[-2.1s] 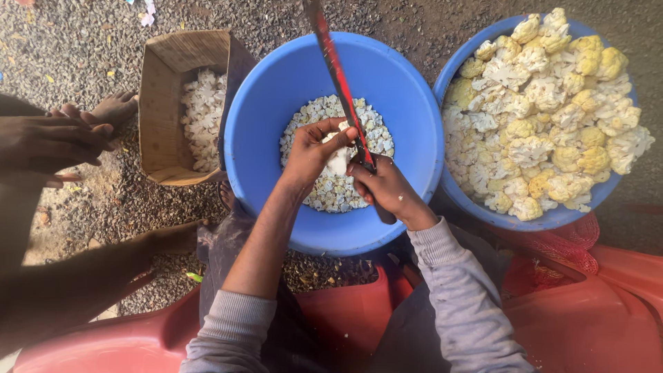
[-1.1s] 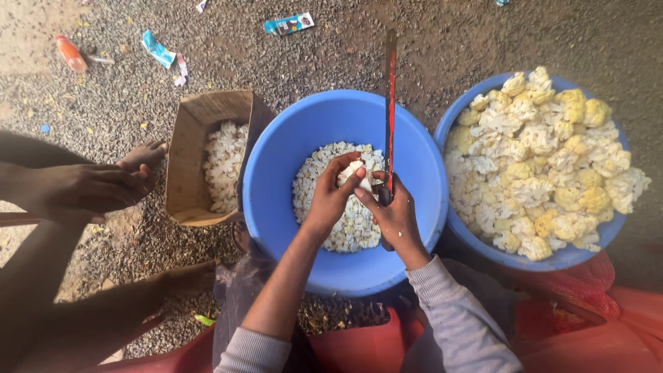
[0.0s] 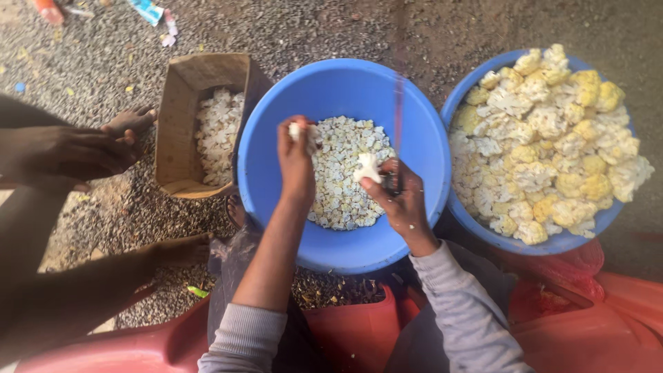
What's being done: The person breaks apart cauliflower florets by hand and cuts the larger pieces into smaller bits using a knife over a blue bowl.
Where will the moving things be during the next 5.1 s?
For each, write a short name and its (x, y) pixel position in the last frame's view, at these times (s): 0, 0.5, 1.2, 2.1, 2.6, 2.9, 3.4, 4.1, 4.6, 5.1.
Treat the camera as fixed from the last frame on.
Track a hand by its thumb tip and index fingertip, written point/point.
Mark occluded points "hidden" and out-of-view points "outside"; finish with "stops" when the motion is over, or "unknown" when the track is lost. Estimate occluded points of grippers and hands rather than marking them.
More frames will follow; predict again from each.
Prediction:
long red and black knife: (399, 119) (189, 51) (382, 133) (336, 143) (370, 112) (397, 109) (399, 118) (351, 141) (352, 124) (409, 121)
white cauliflower floret: (300, 133) (315, 134) (337, 135) (350, 144) (268, 120) (359, 151) (368, 155) (344, 132) (343, 139) (335, 128)
small white cauliflower stem piece: (368, 169) (224, 80) hidden hidden hidden hidden hidden hidden hidden hidden
left hand: (308, 127)/(311, 123) (287, 124)/(293, 116) (316, 118)/(337, 122) (338, 130)/(346, 120) (247, 114)/(269, 102) (361, 150)/(367, 128) (369, 150)/(372, 138) (338, 133)/(345, 115) (351, 140)/(348, 120) (341, 152)/(341, 119)
right hand: (365, 178)/(374, 177) (222, 122)/(235, 91) (369, 186)/(365, 185) (329, 205)/(334, 212) (351, 175)/(351, 181) (366, 167)/(374, 143) (367, 168)/(379, 147) (353, 176)/(364, 188) (349, 180)/(359, 193) (383, 152)/(378, 166)

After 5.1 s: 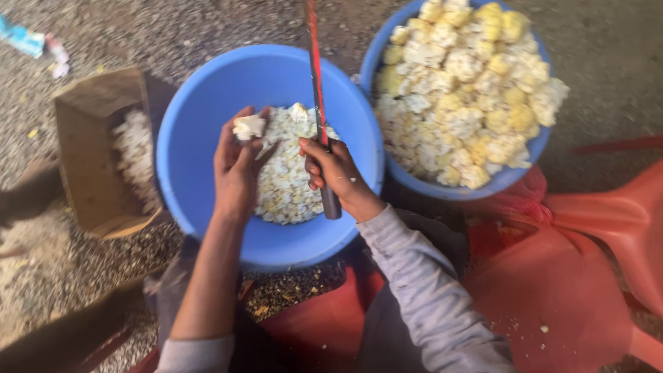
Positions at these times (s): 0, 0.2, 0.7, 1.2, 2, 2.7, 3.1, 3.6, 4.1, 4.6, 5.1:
long red and black knife: (320, 104) (346, 97) (422, 71) (355, 88) (298, 103) (238, 129) (237, 131) (337, 71) (306, 83) (277, 131) (279, 108)
large cream cauliflower floret: hidden hidden (451, 107) (288, 153) (236, 156) (236, 153) (237, 159) (269, 173) (267, 151) stops
left hand: (263, 151)/(254, 116) (291, 156)/(295, 129) (442, 141)/(454, 116) (285, 155)/(282, 137) (238, 142)/(244, 134) (243, 134)/(249, 130) (248, 142)/(255, 139) (276, 153)/(284, 139) (276, 150)/(269, 133) (276, 147)/(269, 128) (272, 143)/(271, 128)
right hand: (301, 142)/(302, 156) (328, 128)/(324, 132) (393, 95)/(383, 99) (332, 123)/(333, 123) (303, 157)/(322, 115) (271, 188)/(285, 196) (273, 193)/(288, 201) (312, 134)/(303, 137) (301, 149)/(305, 149) (287, 168)/(299, 166) (283, 169)/(284, 171)

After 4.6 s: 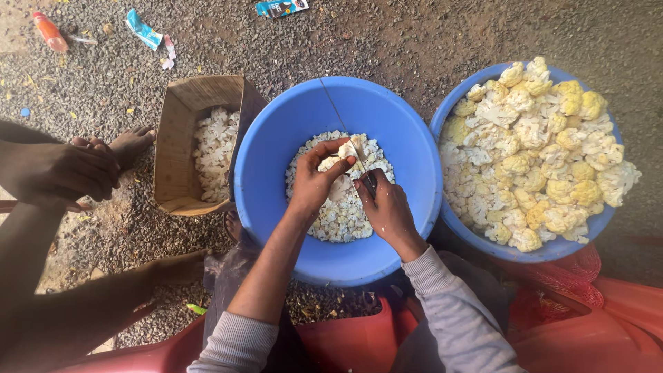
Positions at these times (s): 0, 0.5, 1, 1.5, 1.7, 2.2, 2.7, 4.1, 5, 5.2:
long red and black knife: (354, 148) (362, 129) (399, 121) (387, 118) (375, 118) (342, 142) (372, 125) (317, 153) (399, 125) (379, 130)
large cream cauliflower floret: (343, 164) (346, 162) (355, 161) (360, 163) (353, 157) (344, 169) (339, 169) (333, 185) (335, 139) (337, 140)
left hand: (354, 162)/(350, 144) (350, 158)/(351, 145) (358, 165)/(358, 145) (363, 165)/(357, 147) (355, 159)/(354, 140) (359, 166)/(355, 153) (313, 137)/(335, 129) (351, 168)/(360, 165) (330, 139)/(336, 121) (335, 142)/(337, 122)
right hand: (356, 183)/(366, 184) (353, 183)/(351, 185) (372, 165)/(368, 167) (366, 164)/(373, 151) (367, 170)/(368, 162) (353, 189)/(359, 182) (352, 179)/(358, 173) (341, 212)/(360, 217) (357, 184)/(370, 166) (355, 193)/(368, 175)

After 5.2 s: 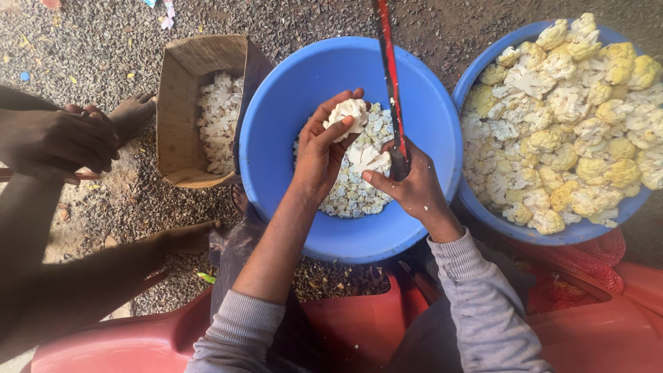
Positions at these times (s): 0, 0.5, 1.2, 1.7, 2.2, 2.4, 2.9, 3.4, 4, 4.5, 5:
long red and black knife: (395, 104) (397, 104) (353, 105) (332, 136) (334, 115) (377, 100) (411, 94) (366, 100) (352, 107) (369, 100) (396, 102)
large cream cauliflower floret: (348, 115) (333, 117) (332, 105) (340, 118) (347, 98) (327, 102) (148, 130) (340, 119) (339, 118) (337, 117) (325, 114)
flat white cauliflower piece: (369, 159) (369, 159) (353, 182) (350, 187) (335, 198) (353, 181) (372, 162) (354, 170) (357, 173) (354, 169) (371, 155)
left hand: (346, 117)/(348, 95) (340, 122)/(333, 93) (319, 103)/(326, 81) (318, 113)/(330, 77) (355, 137)/(335, 69) (337, 141)/(318, 69) (160, 113)/(141, 117) (325, 98)/(317, 92) (368, 121)/(344, 105) (346, 108)/(339, 102) (353, 112)/(328, 101)
right hand: (366, 173)/(381, 153) (366, 174)/(382, 155) (351, 196)/(365, 174) (350, 201)/(365, 180) (339, 210)/(344, 190) (358, 195)/(360, 172) (374, 177)/(384, 153) (355, 184)/(365, 164) (357, 184)/(371, 163) (355, 179)/(362, 164) (371, 168)/(381, 151)

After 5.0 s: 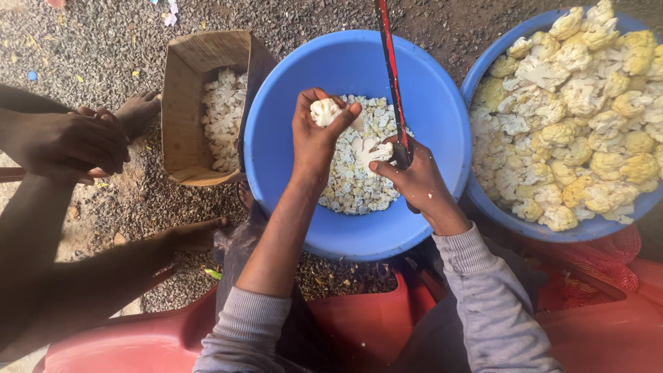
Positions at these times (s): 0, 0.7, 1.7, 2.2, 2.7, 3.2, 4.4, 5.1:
long red and black knife: (397, 98) (348, 120) (343, 110) (356, 108) (386, 102) (411, 111) (396, 103) (338, 117)
large cream cauliflower floret: (325, 112) (342, 111) (335, 104) (348, 104) (338, 106) hidden hidden hidden
flat white cauliflower piece: (372, 152) (354, 175) (351, 178) (344, 184) (360, 166) (375, 135) (360, 132) (344, 129)
left hand: (353, 109)/(328, 98) (344, 104)/(356, 103) (329, 97)/(339, 81) (341, 112)/(355, 77) (330, 99)/(342, 83) (380, 133)/(383, 123) (347, 109)/(364, 108) (347, 114)/(357, 121)
right hand: (372, 165)/(382, 148) (358, 188)/(368, 167) (353, 189)/(363, 170) (351, 191)/(360, 180) (364, 176)/(370, 159) (379, 153)/(390, 132) (365, 152)/(371, 144) (357, 179)/(371, 186)

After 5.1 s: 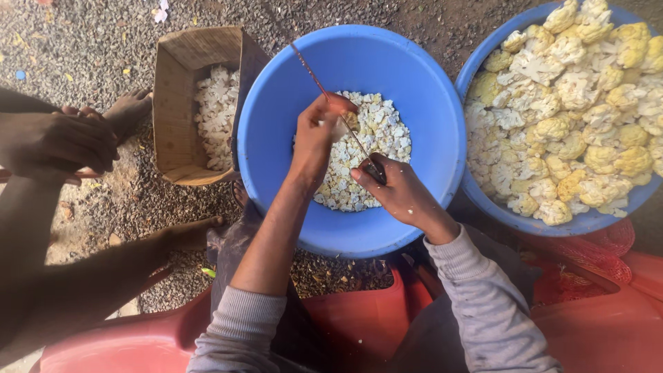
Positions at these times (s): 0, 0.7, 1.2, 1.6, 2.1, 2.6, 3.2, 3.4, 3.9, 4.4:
long red and black knife: (334, 110) (403, 89) (419, 90) (433, 90) (410, 105) (346, 105) (441, 97) (497, 92) (528, 76) (410, 85)
flat white cauliflower piece: (340, 122) (373, 124) (381, 124) (387, 124) (380, 124) (353, 114) hidden hidden hidden hidden
pale yellow cauliflower floret: hidden hidden hidden hidden hidden hidden hidden hidden (511, 165) (328, 139)
left hand: (342, 106)/(353, 114) (344, 103)/(378, 100) (328, 102)/(318, 89) (388, 128)/(389, 104) (375, 129)/(376, 111) (342, 97)/(354, 95) (379, 128)/(374, 101) (459, 155)/(462, 143) (500, 165)/(515, 150) (326, 125)/(337, 115)
right hand: (354, 173)/(368, 180) (367, 147)/(375, 133) (311, 106)/(320, 58) (387, 145)/(398, 134) (380, 139)/(395, 122) (357, 163)/(374, 171) (413, 135)/(406, 146) (464, 118)/(457, 132) (491, 106)/(479, 110) (396, 137)/(391, 140)

